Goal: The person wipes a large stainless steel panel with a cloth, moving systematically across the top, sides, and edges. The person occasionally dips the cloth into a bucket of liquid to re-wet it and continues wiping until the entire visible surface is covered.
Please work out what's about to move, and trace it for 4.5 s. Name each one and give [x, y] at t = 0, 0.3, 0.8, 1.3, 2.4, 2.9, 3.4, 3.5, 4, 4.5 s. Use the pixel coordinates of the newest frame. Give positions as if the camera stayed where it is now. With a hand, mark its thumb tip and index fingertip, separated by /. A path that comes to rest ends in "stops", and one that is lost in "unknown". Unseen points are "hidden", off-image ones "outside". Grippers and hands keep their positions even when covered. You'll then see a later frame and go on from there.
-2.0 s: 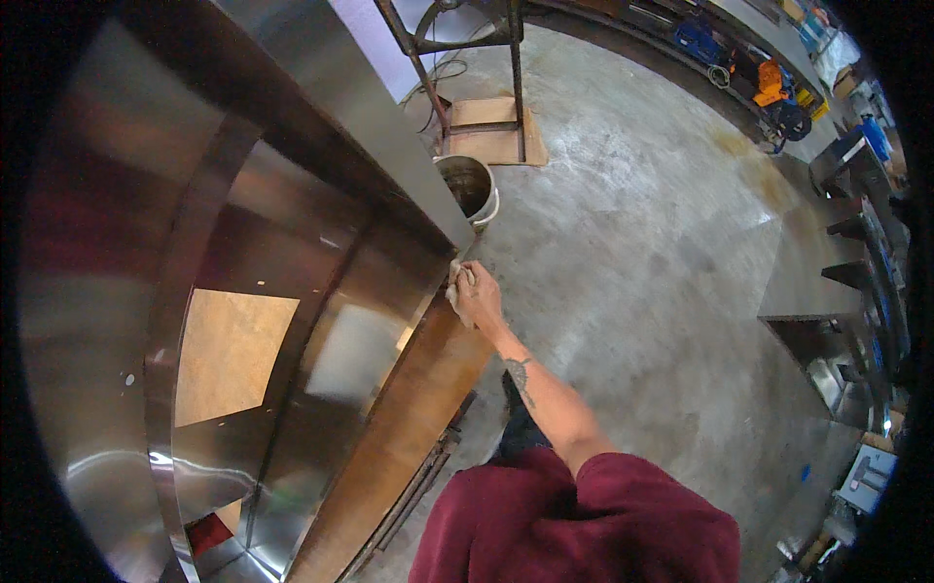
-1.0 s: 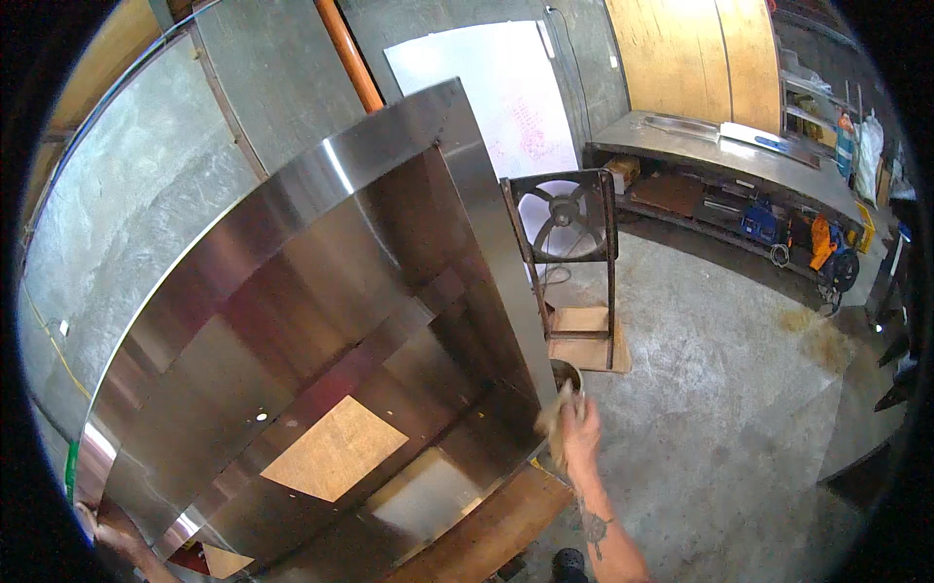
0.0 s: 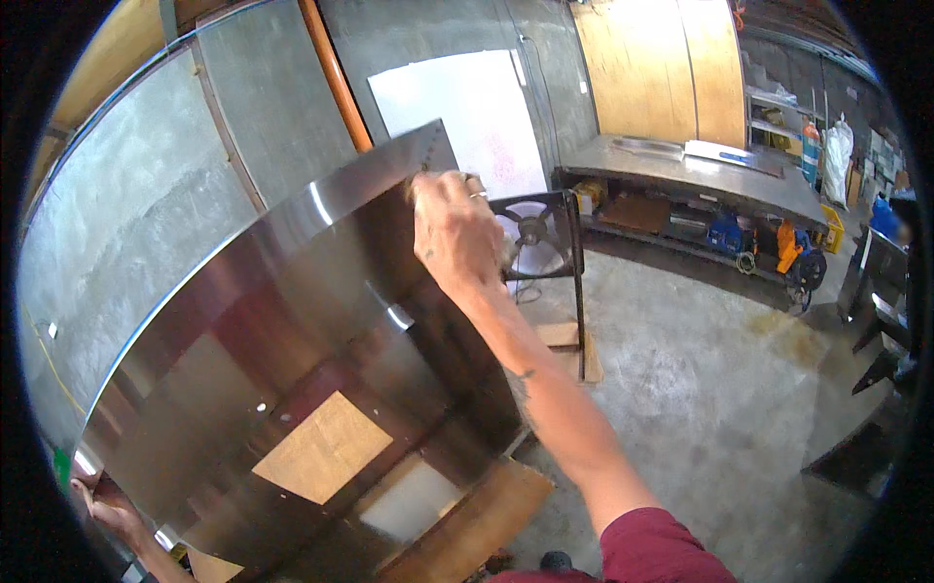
beige cleaning cloth: [479, 204] [487, 151] [470, 171] [473, 180] [440, 373] [358, 398] [452, 283] [464, 268] [243, 456] [379, 332]
right hand: [423, 195]/[426, 178] [445, 140]/[451, 121] [432, 177]/[436, 159] [424, 200]/[426, 196] [432, 378]/[429, 362] [319, 406]/[320, 390] [420, 304]/[413, 291] [431, 289]/[423, 273] [234, 482]/[221, 467] [370, 350]/[358, 336]

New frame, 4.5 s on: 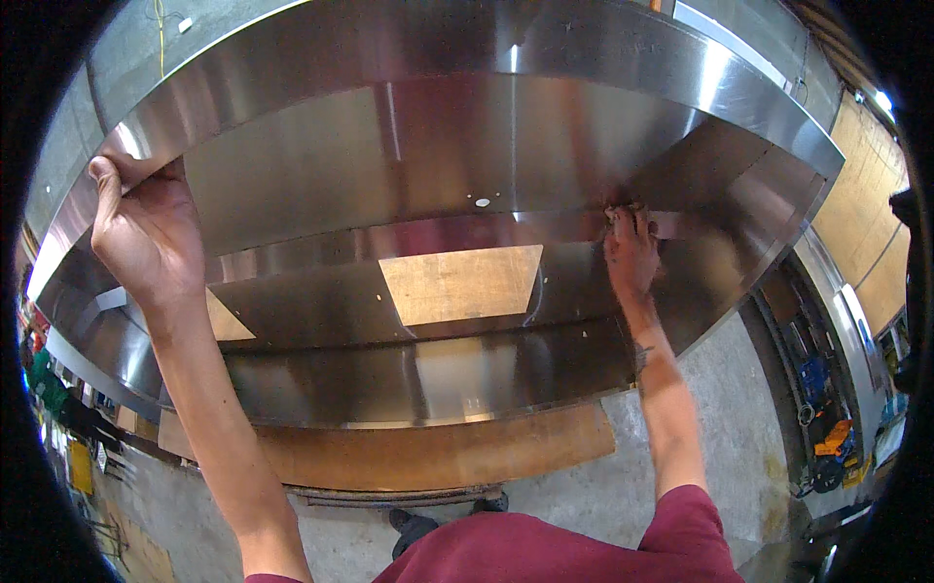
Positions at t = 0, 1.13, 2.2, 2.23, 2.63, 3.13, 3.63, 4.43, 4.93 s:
beige cleaning cloth: [630, 222] [514, 245] [265, 261] [242, 261] [198, 269] [291, 251] [192, 271] [121, 290] hidden
left hand: [94, 170]/[110, 143] [52, 258]/[66, 226] [38, 267]/[42, 248] [37, 270]/[40, 252] [36, 270]/[39, 257] [35, 275]/[37, 267] [33, 277]/[36, 274] [36, 282]/[46, 262] [56, 399]/[72, 401]
right hand: [605, 228]/[608, 208] [482, 246]/[478, 220] [265, 270]/[269, 255] [238, 277]/[240, 262] [186, 288]/[185, 273] [294, 253]/[295, 237] [144, 295]/[140, 280] [117, 311]/[116, 302] unknown

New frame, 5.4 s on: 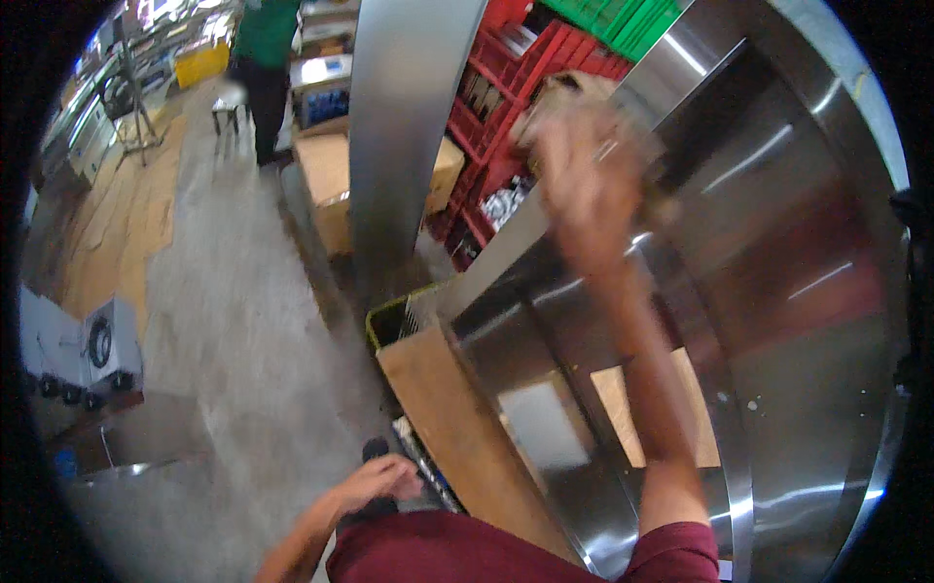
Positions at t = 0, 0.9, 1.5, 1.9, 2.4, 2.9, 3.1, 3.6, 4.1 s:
beige cleaning cloth: [598, 124] hidden hidden hidden hidden hidden [848, 84] [709, 414] [642, 436]
left hand: [405, 466]/[413, 474] [592, 193]/[578, 120] [598, 195]/[586, 128] [589, 197]/[578, 128] [596, 196]/[584, 130] [595, 193]/[582, 131] [597, 190]/[582, 132] [611, 178]/[595, 92] [677, 146]/[733, 93]
right hand: [556, 150]/[554, 123] outside outside [732, 1]/[734, 4] outside outside [746, 36]/[741, 29] [642, 401]/[645, 380] [603, 434]/[608, 415]

